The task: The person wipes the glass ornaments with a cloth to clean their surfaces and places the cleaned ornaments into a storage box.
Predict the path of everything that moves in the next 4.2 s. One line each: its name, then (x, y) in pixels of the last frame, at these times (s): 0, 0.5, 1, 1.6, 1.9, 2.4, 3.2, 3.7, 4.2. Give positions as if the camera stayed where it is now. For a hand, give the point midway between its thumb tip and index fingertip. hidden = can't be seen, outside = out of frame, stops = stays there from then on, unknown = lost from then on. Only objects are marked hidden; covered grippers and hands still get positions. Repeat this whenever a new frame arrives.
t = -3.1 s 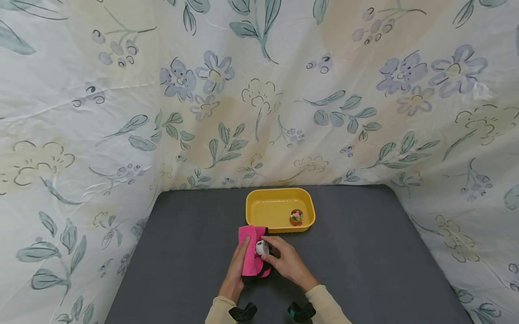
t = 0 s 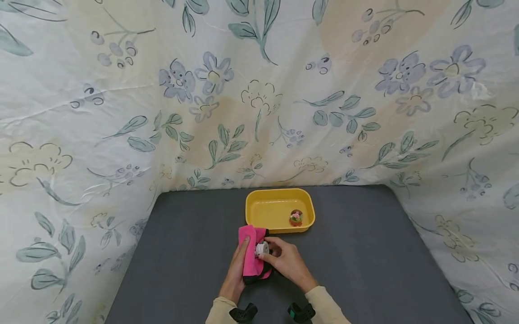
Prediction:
glass globe ornament with white base: (262, 249) (263, 250) (263, 249) (265, 247) (264, 247) (262, 253) (262, 254) (259, 256) (265, 234)
right hand: (263, 248) (264, 248) (264, 247) (266, 244) (266, 245) (264, 249) (257, 254) (256, 257) (262, 234)

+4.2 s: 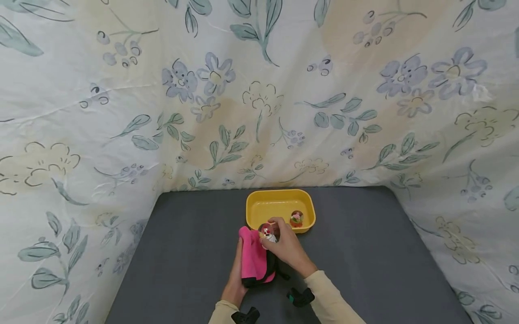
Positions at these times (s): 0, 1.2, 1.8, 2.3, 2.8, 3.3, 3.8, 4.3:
glass globe ornament with white base: (268, 233) (259, 248) stops
right hand: (265, 233) (254, 249) stops

